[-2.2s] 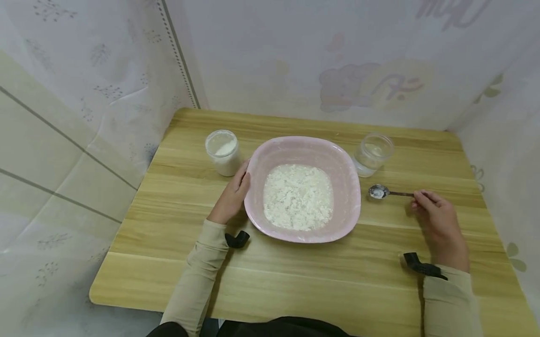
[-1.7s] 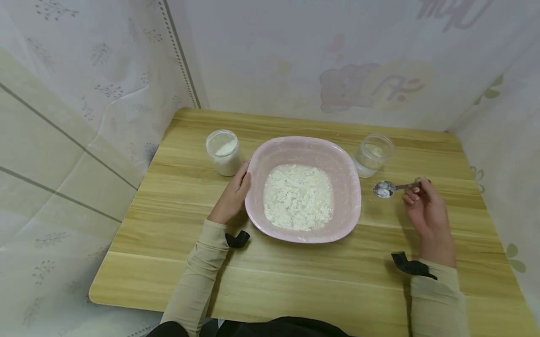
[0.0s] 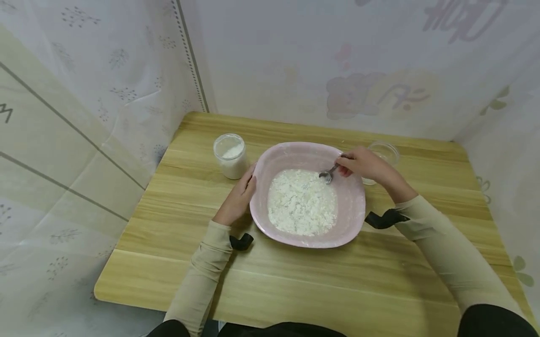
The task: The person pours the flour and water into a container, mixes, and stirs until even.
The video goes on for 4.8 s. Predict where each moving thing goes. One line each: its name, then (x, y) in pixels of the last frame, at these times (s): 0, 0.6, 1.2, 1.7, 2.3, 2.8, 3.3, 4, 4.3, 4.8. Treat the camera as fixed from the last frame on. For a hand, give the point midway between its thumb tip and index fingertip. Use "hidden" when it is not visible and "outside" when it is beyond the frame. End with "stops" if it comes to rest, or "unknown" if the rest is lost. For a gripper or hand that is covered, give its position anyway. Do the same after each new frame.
small metal spoon: (332, 169) (303, 170) (280, 184) (291, 216) (333, 200) (327, 179) (305, 175) (280, 181) (276, 197) (305, 213)
right hand: (329, 165) (296, 165) (274, 183) (286, 212) (325, 193) (321, 173) (301, 168) (273, 177) (271, 192) (298, 204)

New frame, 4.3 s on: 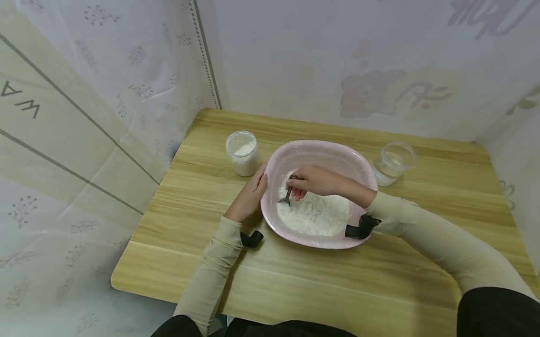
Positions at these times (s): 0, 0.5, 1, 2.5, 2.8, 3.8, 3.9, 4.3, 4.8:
small metal spoon: (288, 196) (317, 213) (345, 194) (294, 166) (289, 183) (343, 202) (345, 199) (346, 180) (333, 165)
right hand: (282, 191) (309, 203) (340, 185) (290, 160) (284, 177) (335, 195) (337, 192) (340, 173) (330, 158)

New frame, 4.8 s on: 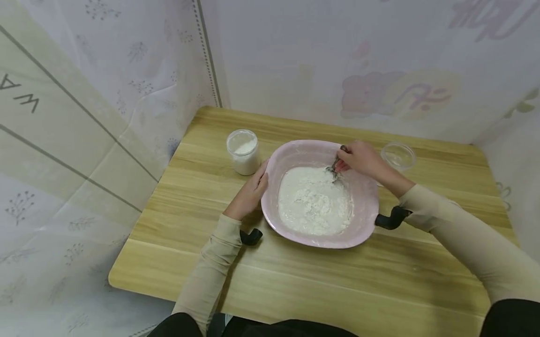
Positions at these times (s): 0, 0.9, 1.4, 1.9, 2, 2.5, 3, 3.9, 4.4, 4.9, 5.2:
small metal spoon: (334, 165) (293, 204) (335, 212) (347, 189) (347, 181) (331, 171) (304, 187) (334, 209) (339, 191) (335, 172) (317, 169)
right hand: (331, 158) (289, 198) (326, 206) (340, 182) (341, 177) (328, 166) (301, 187) (329, 206) (335, 185) (332, 169) (314, 166)

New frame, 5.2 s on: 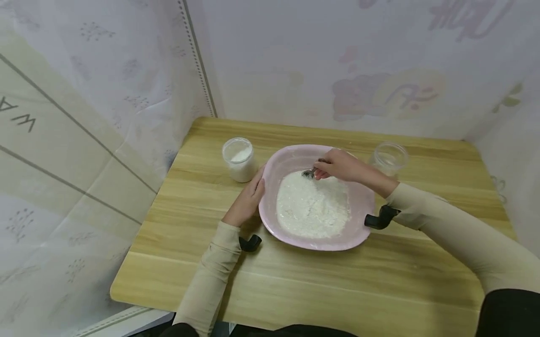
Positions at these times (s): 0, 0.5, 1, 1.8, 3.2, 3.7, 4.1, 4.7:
small metal spoon: (311, 172) (286, 189) (307, 221) (339, 177) (286, 196) (322, 218) (337, 185) (314, 174)
right hand: (308, 170) (284, 192) (302, 219) (333, 173) (284, 197) (315, 214) (332, 181) (309, 170)

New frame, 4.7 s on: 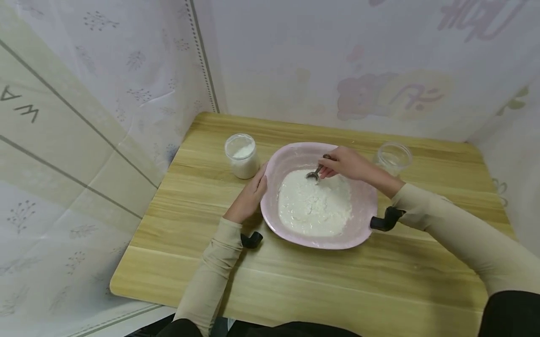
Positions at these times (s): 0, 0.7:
small metal spoon: (317, 171) (309, 213)
right hand: (312, 167) (302, 208)

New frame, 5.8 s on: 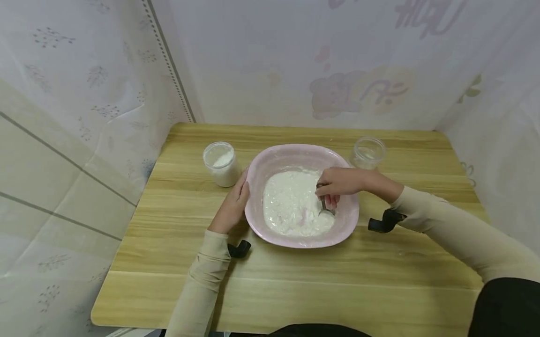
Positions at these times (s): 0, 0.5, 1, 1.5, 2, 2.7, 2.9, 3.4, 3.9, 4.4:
small metal spoon: (324, 205) (299, 197) (309, 169) (308, 203) (321, 199) (319, 173) (326, 193) (298, 214) (294, 178) (299, 165)
right hand: (313, 198) (292, 191) (303, 167) (304, 198) (314, 196) (314, 174) (318, 188) (292, 207) (289, 174) (295, 161)

